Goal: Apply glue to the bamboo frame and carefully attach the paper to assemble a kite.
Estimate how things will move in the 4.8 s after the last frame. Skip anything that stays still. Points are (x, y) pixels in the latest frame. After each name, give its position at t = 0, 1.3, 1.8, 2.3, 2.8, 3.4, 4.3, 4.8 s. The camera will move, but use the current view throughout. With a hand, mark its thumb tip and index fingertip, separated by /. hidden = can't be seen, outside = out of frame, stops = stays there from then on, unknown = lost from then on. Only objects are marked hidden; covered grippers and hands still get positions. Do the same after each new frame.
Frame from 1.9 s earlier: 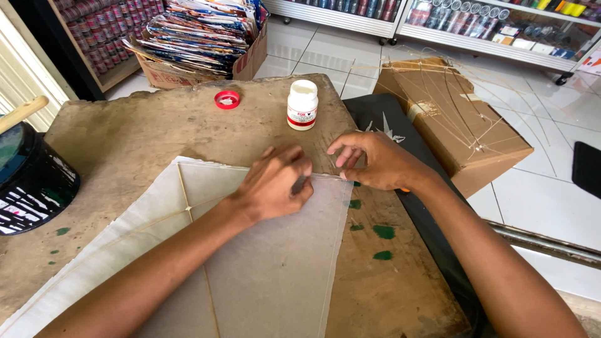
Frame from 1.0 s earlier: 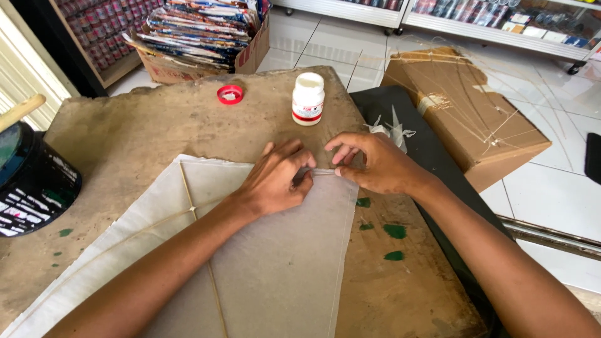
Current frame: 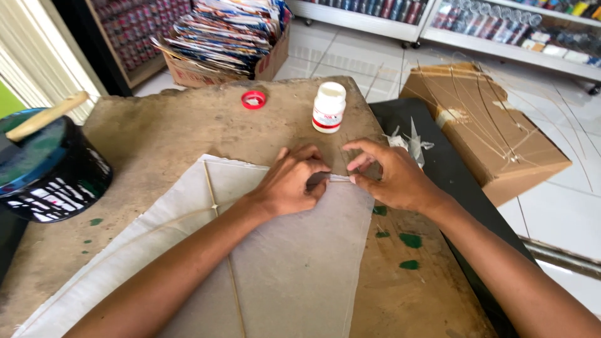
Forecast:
white paper kite with bamboo frame: (232, 265) (230, 264) (229, 264) (227, 264) (220, 266) (215, 266) stops
right hand: (356, 180)/(343, 146) (361, 187)/(340, 152) (360, 188)/(338, 153) (371, 186)/(355, 151) (374, 183)/(352, 149) (371, 187)/(346, 158) (367, 189)/(346, 158) (371, 185)/(351, 156)

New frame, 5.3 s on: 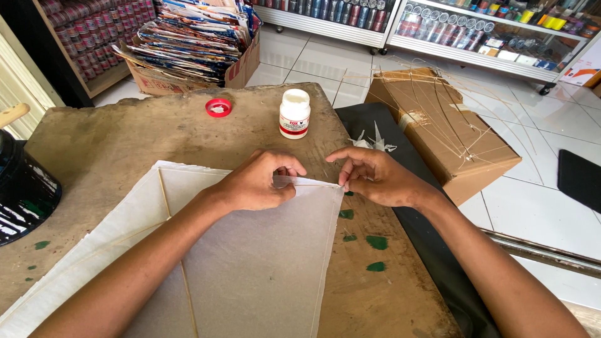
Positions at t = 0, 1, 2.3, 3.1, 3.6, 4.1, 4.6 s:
white paper kite with bamboo frame: (186, 277) (195, 278) (199, 277) (194, 277) stops
left hand: (289, 187)/(303, 178) (291, 187)/(302, 178) (287, 182)/(294, 174) (292, 188)/(294, 181) (290, 189)/(291, 185) (290, 189)/(290, 187) (290, 187)/(289, 190)
right hand: (350, 184)/(328, 157) (329, 190)/(320, 163) (330, 191)/(317, 162) (327, 193)/(313, 163) (326, 190)/(310, 165) (326, 190)/(311, 166) (339, 192)/(314, 160)

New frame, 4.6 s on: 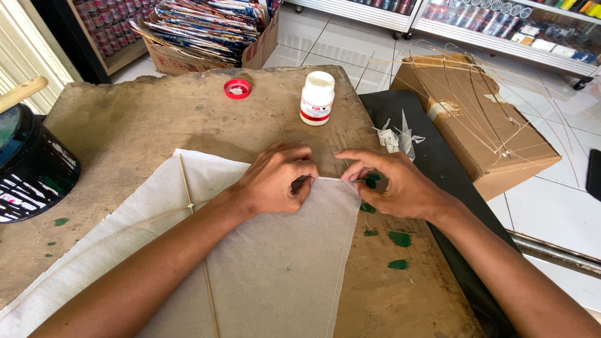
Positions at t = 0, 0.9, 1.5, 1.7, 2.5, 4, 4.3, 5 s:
left hand: (307, 179)/(306, 182) (306, 180)/(310, 184) (306, 179)/(312, 184) (306, 180)/(311, 185) (306, 181)/(311, 186) (307, 181)/(308, 188) (307, 181)/(309, 185) (287, 186)/(300, 178)
right hand: (359, 188)/(334, 152) (372, 190)/(337, 155) (372, 188)/(336, 155) (371, 190)/(337, 149) (362, 197)/(332, 153) (353, 202)/(323, 155) (352, 202)/(322, 156) (338, 198)/(328, 151)

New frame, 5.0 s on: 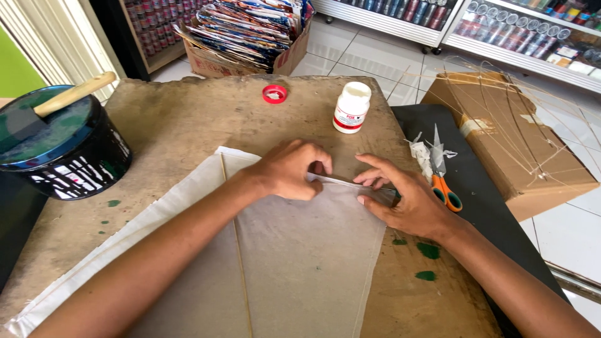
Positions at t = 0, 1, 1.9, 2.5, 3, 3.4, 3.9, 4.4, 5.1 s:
white paper kite with bamboo frame: (240, 260) (253, 254) stops
left hand: (315, 185)/(328, 179) (289, 175)/(294, 170) (285, 171)/(294, 172) (285, 172)/(292, 175) (285, 173)/(292, 177) (285, 174)/(290, 178) (285, 174)/(290, 176) (285, 176)/(288, 179) (285, 178)/(288, 181)
right hand: (365, 201)/(358, 155) (356, 190)/(345, 159) (355, 186)/(341, 161) (351, 186)/(338, 162) (350, 183)/(336, 170) (350, 183)/(335, 167) (350, 183)/(335, 170) (349, 183)/(333, 170) (356, 188)/(330, 172)

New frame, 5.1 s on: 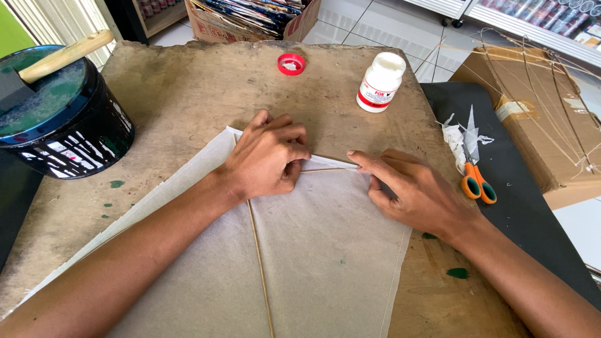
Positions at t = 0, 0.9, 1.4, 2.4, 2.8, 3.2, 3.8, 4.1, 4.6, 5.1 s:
right hand: (375, 177)/(347, 158) (357, 183)/(319, 150) (355, 185)/(317, 151) (403, 197)/(369, 158) (415, 190)/(387, 147) (413, 196)/(381, 157) (386, 199)/(351, 162) (381, 193)/(346, 153) (366, 196)/(334, 153) (355, 190)/(332, 155)

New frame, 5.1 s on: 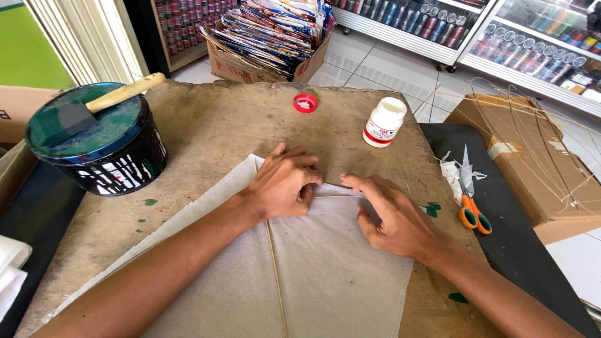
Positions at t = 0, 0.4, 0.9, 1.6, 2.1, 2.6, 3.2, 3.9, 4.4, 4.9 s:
white paper kite with bamboo frame: (275, 259) (276, 258) (283, 259) (292, 263) stops
left hand: (308, 188)/(313, 191) (305, 190)/(314, 188) (305, 174)/(320, 162) (262, 169)/(280, 153) (267, 168)/(278, 162) (273, 168)/(280, 164) (273, 166)/(283, 165) (274, 166)/(283, 170) stops
right hand: (361, 211)/(341, 178) (335, 201)/(328, 163) (336, 203)/(334, 158) (332, 195)/(332, 154) (330, 192)/(330, 155) (328, 193)/(330, 156) (329, 193)/(328, 157) (328, 192)/(327, 158) stops

